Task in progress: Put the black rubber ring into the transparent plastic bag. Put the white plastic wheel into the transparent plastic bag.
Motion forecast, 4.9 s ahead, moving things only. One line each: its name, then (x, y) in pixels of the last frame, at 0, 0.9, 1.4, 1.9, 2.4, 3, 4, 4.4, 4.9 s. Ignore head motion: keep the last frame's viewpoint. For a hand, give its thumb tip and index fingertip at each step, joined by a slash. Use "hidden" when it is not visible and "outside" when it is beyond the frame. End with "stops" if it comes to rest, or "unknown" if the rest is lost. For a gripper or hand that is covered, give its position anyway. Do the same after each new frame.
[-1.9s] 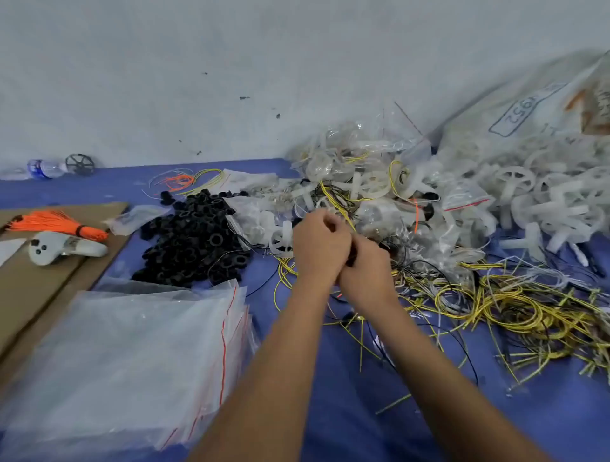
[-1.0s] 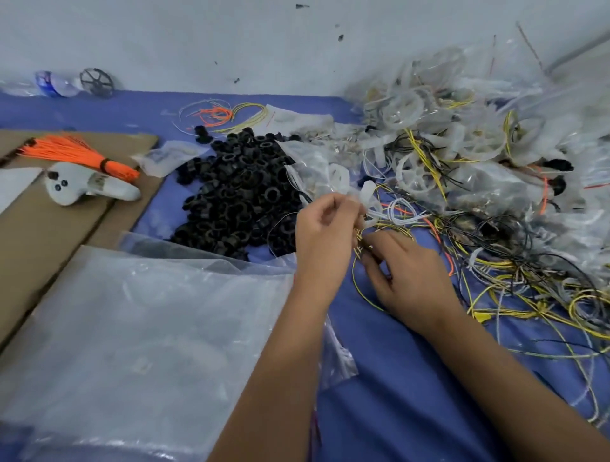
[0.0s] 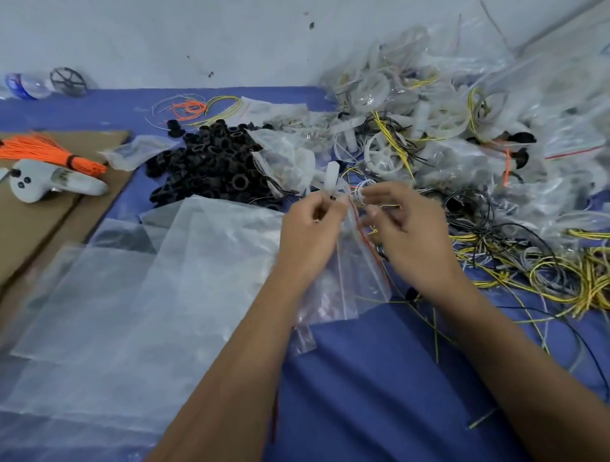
clear zip bag with red seal: (272, 262) (294, 259) (297, 252) (299, 254) (308, 253) (297, 244) (319, 244) (304, 228) (292, 226)
white plastic wheel: (330, 183) (330, 183) (330, 183) (330, 183) (330, 183) (330, 183) (364, 234) (350, 225) (285, 229)
stack of clear zip bags: (124, 329) (124, 329) (124, 329) (124, 329) (140, 313) (144, 325) stops
left hand: (343, 195)/(335, 221) (331, 208)/(330, 224) (325, 184)/(326, 207) (309, 171)/(311, 197) (238, 224)/(225, 206) (348, 217)/(335, 221) (339, 197)/(330, 219) (370, 193)/(365, 206) (372, 194)/(366, 207)
right hand: (373, 210)/(361, 197) (367, 228)/(373, 209) (360, 241)/(352, 239) (336, 261)/(336, 216) (344, 256)/(342, 216) (386, 222)/(368, 218) (390, 215)/(393, 212) (367, 218)/(372, 222) (346, 242)/(331, 232)

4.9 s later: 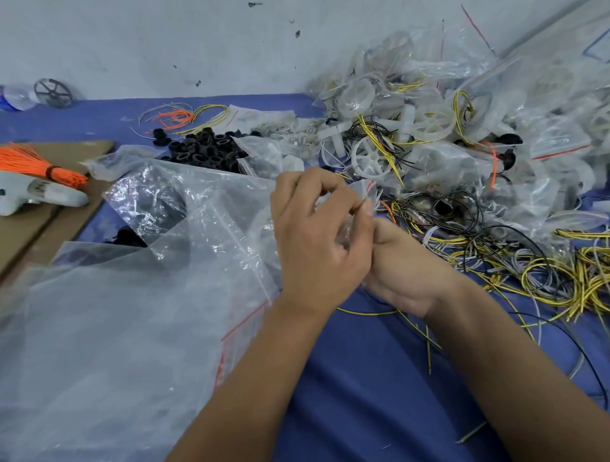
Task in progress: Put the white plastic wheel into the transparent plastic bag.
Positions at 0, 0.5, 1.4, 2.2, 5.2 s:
clear zip bag with red seal: (272, 233) (268, 239) (267, 243) (292, 234) (328, 257)
white plastic wheel: (267, 236) (260, 229) (257, 234) (275, 238) (282, 269)
white plastic wheel: (291, 166) (291, 166) (373, 161) (380, 222) (303, 262)
left hand: (355, 198)/(350, 212) (332, 205)/(332, 217) (333, 219)/(323, 220) (360, 206)/(362, 211) (301, 210)/(300, 215)
right hand: (332, 248)/(315, 238) (376, 216)/(356, 207) (397, 169)/(396, 159) (390, 221)/(383, 220) (375, 219)/(365, 217)

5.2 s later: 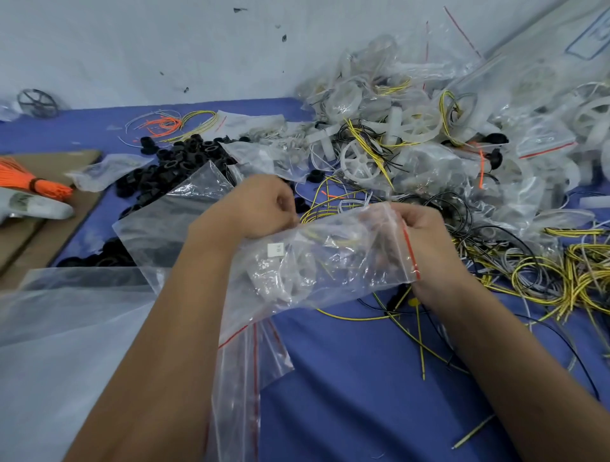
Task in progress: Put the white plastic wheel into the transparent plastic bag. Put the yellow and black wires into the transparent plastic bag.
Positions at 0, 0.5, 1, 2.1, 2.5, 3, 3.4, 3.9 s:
clear zip bag with red seal: (319, 262) (327, 261) (328, 259) (334, 263) (336, 263) (317, 256) (335, 260) (341, 256)
white plastic wheel: (272, 276) (279, 275) (286, 273) hidden hidden hidden hidden hidden
white plastic wheel: (291, 270) (299, 268) (302, 269) (304, 278) (304, 279) (292, 264) (292, 274) (307, 274)
small clear packet of parts: hidden hidden hidden (431, 198) (433, 196) (361, 239) (334, 260) (329, 275)
left hand: (291, 216)/(290, 220) (286, 197)/(282, 206) (307, 216)/(311, 205) (360, 219)/(396, 211) (362, 225)/(402, 230) (336, 202)/(340, 191) (394, 211)/(400, 203) (398, 194)/(406, 186)
right hand: (365, 222)/(355, 221) (415, 185)/(388, 201) (400, 191)/(388, 204) (436, 181)/(438, 182) (453, 175)/(457, 185) (370, 229)/(380, 227) (349, 265)/(343, 233) (342, 263)/(333, 268)

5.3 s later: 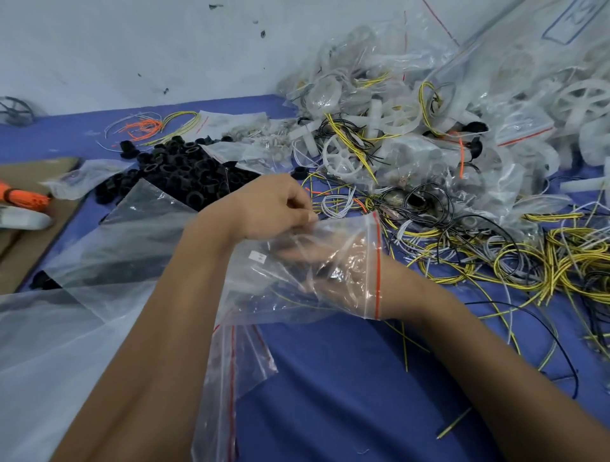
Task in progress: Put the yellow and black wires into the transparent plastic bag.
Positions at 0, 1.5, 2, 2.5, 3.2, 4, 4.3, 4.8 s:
clear zip bag with red seal: (300, 271) (295, 254) (319, 266) (279, 247) (296, 267) (294, 247) (293, 243) (291, 249)
white plastic wheel: (246, 276) (242, 293) (272, 315) (224, 303) hidden hidden hidden hidden
coil of white wire: (336, 205) hidden hidden hidden hidden (389, 187) (372, 200) (326, 230)
left hand: (313, 217)/(307, 230) (302, 193)/(290, 209) (334, 196)/(302, 222) (275, 185)/(242, 207) (347, 197)/(327, 222) (312, 198)/(363, 184) (322, 191)/(334, 186) (344, 202)/(347, 190)

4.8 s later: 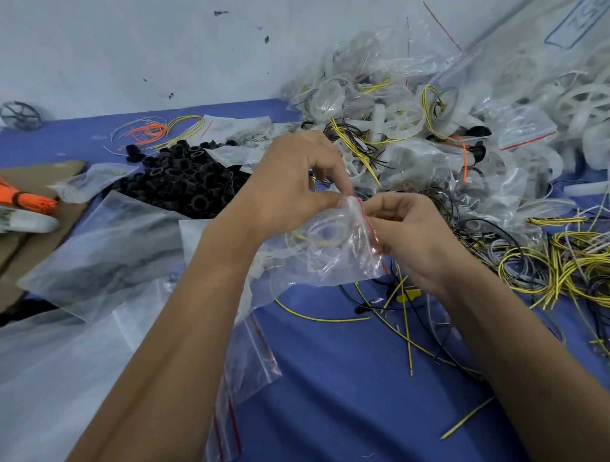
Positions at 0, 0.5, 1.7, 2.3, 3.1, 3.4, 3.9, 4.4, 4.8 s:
clear zip bag with red seal: (295, 252) (305, 266) (295, 231) (284, 224) (282, 222) (283, 222) (305, 255) (309, 249) (298, 263)
white plastic wheel: hidden hidden (250, 274) (241, 285) (241, 286) (240, 285) (248, 292) (252, 290) (267, 279)
coil of white wire: (331, 233) (324, 280) (295, 240) (284, 238) (281, 236) (283, 238) (310, 259) (309, 259) hidden
coil of yellow wire: hidden hidden hidden hidden (367, 193) (378, 201) (433, 174) (398, 199) (371, 279)
left hand: (349, 206)/(352, 194) (370, 214)/(372, 204) (307, 162)/(297, 157) (269, 166)/(261, 154) (248, 157)/(243, 152) (250, 159)/(239, 153) (310, 197)/(320, 195) (333, 187)/(343, 191) (355, 212)/(367, 214)
right hand: (349, 223)/(353, 224) (336, 260)/(336, 251) (340, 249)/(336, 237) (342, 246)/(361, 251) (387, 188)/(379, 196) (394, 187)/(388, 195) (461, 155)/(454, 158) (421, 173)/(421, 184) (372, 245)/(375, 253)

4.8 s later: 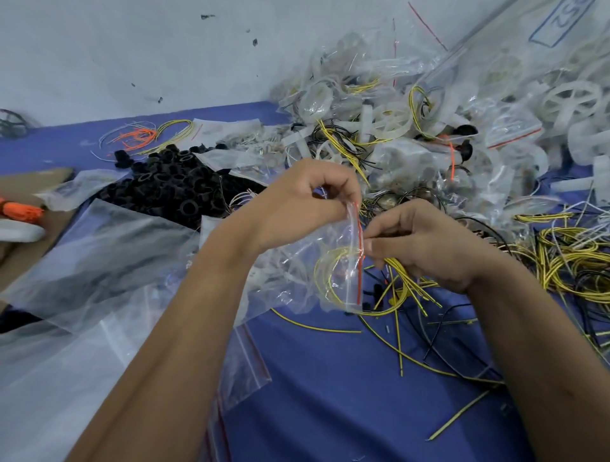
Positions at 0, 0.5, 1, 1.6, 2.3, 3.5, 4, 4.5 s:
clear zip bag with red seal: (286, 267) (281, 271) (265, 279) (273, 279) (302, 270) (294, 252) (292, 258) (287, 256)
white plastic wheel: (255, 284) (252, 283) (224, 293) (232, 293) hidden hidden (231, 263) (222, 260)
coil of yellow wire: (360, 280) (364, 281) (400, 213) (376, 281) (327, 275) (298, 261) (278, 246) (287, 256)
left hand: (342, 214)/(354, 216) (322, 220)/(339, 224) (273, 249)/(283, 243) (289, 239)/(308, 239) (348, 227)/(356, 218) (349, 203)/(367, 195) (337, 235)/(351, 230) (325, 228)/(344, 225)
right hand: (361, 246)/(364, 255) (353, 244)/(357, 253) (398, 188)/(394, 196) (363, 241)/(365, 247) (335, 247)/(329, 236) (327, 254)/(335, 261) (399, 213)/(423, 195) (413, 212)/(413, 207)

